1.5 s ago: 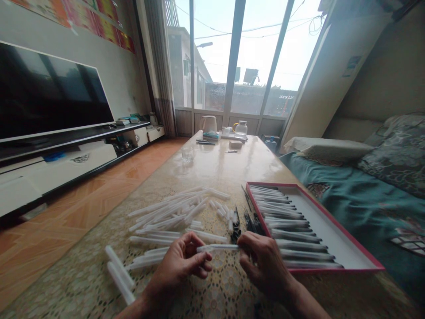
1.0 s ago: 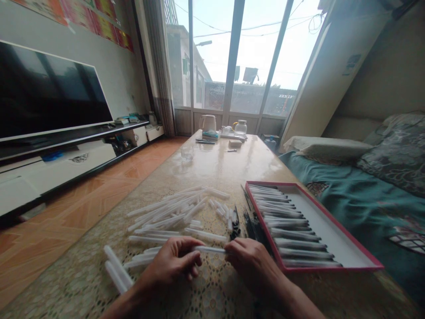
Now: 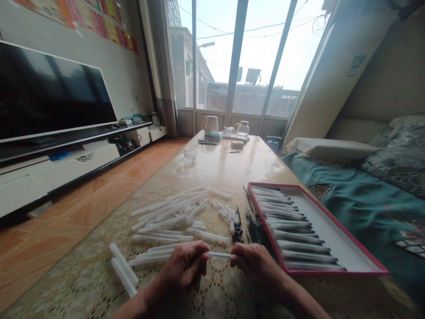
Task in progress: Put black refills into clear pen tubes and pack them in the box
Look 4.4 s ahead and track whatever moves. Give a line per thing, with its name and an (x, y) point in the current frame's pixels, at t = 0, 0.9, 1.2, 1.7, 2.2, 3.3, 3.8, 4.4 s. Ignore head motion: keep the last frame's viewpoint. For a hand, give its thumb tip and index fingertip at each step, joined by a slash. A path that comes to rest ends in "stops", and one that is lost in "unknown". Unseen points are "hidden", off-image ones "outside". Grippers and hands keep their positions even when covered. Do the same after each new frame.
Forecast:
clear pen with black refill: (220, 255) (287, 212) hidden hidden hidden hidden hidden hidden
clear pen tube: (208, 235) (208, 235) (208, 235) (212, 231) (199, 239) (188, 234) (199, 241) (190, 233)
black pen refill: hidden hidden hidden hidden hidden (235, 247) (221, 250) hidden
left hand: (212, 254)/(212, 266) (210, 249)/(211, 249) (202, 246)/(205, 251) (206, 247)/(208, 246) (205, 238)/(209, 235) (197, 235)/(196, 236) (206, 241)/(205, 239) (193, 237)/(194, 233)
right hand: (231, 256)/(235, 267) (298, 215)/(291, 211) (248, 227)/(240, 225) (237, 235)/(231, 237) (245, 234)/(244, 237) (238, 249)/(239, 254) (232, 252)/(235, 255) (247, 243)/(240, 243)

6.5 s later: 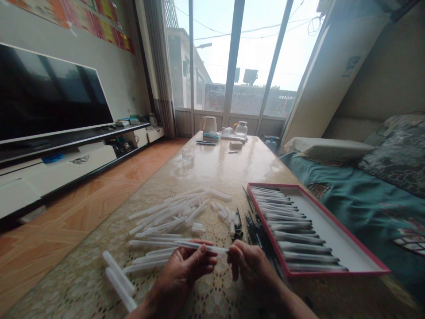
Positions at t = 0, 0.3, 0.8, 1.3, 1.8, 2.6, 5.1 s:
clear pen tube: (203, 247) (202, 247) (203, 247) (202, 247) (204, 248) (220, 251) (232, 234)
left hand: (210, 247)/(210, 246) (208, 247)/(210, 246) (208, 247)/(211, 246) (209, 248)/(211, 246) (208, 246)/(210, 246) (216, 255)/(212, 243) (205, 248)/(211, 241)
right hand: (231, 248)/(231, 265) (230, 250)/(232, 263) (230, 249)/(232, 264) (229, 253)/(231, 261) (232, 251)/(235, 265) (232, 256)/(228, 258) (242, 245)/(239, 246)

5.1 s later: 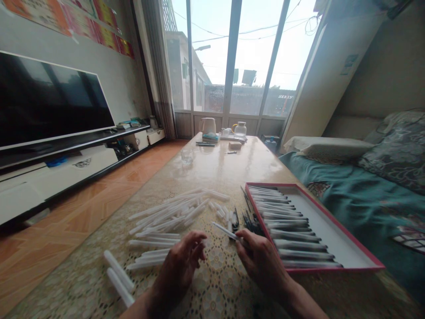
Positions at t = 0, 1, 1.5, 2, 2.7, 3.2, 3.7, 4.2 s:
clear pen tube: (229, 233) (222, 249) (219, 251) (221, 261) (279, 212) (276, 202) hidden hidden
left hand: (202, 247)/(208, 240) (203, 243)/(201, 259) (207, 250)/(208, 254) (209, 260)/(212, 268) (201, 246)/(203, 232) (202, 245)/(205, 238) stops
right hand: (239, 243)/(235, 244) (241, 260)/(238, 259) (229, 255)/(233, 261) (229, 263)/(234, 280) (277, 209)/(272, 205) (279, 199)/(276, 201) unknown

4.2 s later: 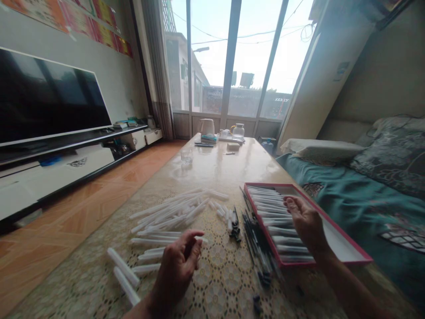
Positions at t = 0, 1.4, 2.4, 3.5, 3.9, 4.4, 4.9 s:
clear pen tube: hidden (202, 245) (198, 247) (185, 236) (185, 236) (206, 250) (196, 241)
black pen refill: hidden hidden (238, 228) (227, 246) (227, 246) (228, 255) hidden
left hand: (202, 242)/(205, 238) (212, 247)/(216, 239) (207, 242)/(210, 245) (188, 235)/(191, 236) (188, 235)/(193, 237) (209, 246)/(213, 247) (200, 241)/(203, 239)
right hand: (286, 202)/(281, 199) (232, 243)/(228, 248) (242, 229)/(235, 223) (236, 251)/(234, 258) (236, 252)/(234, 259) (253, 235)/(236, 241) (228, 252)/(223, 254)

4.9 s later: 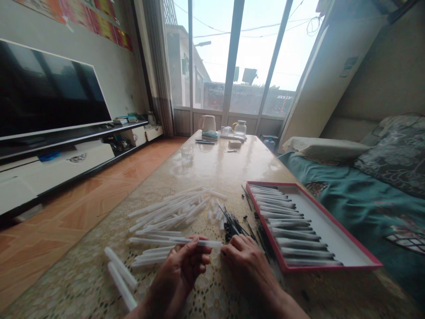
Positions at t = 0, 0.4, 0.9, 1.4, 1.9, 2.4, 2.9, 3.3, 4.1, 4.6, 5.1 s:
clear pen tube: (196, 242) (198, 243) (201, 245) (202, 247) (203, 247) (202, 246) (204, 247) (204, 247) (218, 247) (236, 233) (237, 229)
small black end plug: (223, 253) (232, 247) (228, 249) (230, 251) (230, 252) (229, 249) (230, 252) (231, 252) hidden hidden hidden
left hand: (200, 242)/(204, 240) (203, 243)/(206, 242) (206, 244)/(210, 244) (211, 246)/(214, 246) (210, 245)/(213, 246) (209, 244)/(212, 245) (210, 247)/(214, 247) (210, 247)/(215, 247) (212, 246)/(211, 245) (218, 263)/(225, 256) unknown
right hand: (230, 253)/(224, 255) (232, 248)/(234, 250) (228, 252)/(229, 251) (232, 246)/(232, 263) (232, 248)/(231, 264) (230, 251)/(229, 257) (232, 251)/(233, 264) (232, 250)/(235, 266) (235, 248)/(230, 244) (245, 240)/(243, 247) (247, 237)/(244, 244)

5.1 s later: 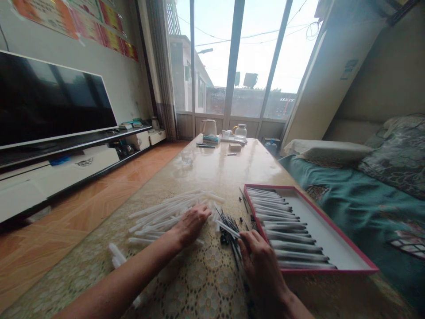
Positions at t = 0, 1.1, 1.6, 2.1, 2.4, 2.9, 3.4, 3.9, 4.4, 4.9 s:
clear pen tube: (232, 231) (221, 253) (216, 258) (218, 264) (221, 255) (286, 221) hidden hidden hidden hidden
right hand: (242, 240)/(238, 246) (238, 263)/(233, 265) (228, 265)/(225, 263) (226, 268)/(228, 278) (235, 258)/(232, 262) (292, 220)/(287, 216) (309, 227)/(305, 223) (263, 226)/(255, 214) (261, 226)/(254, 217) (232, 209)/(228, 209)

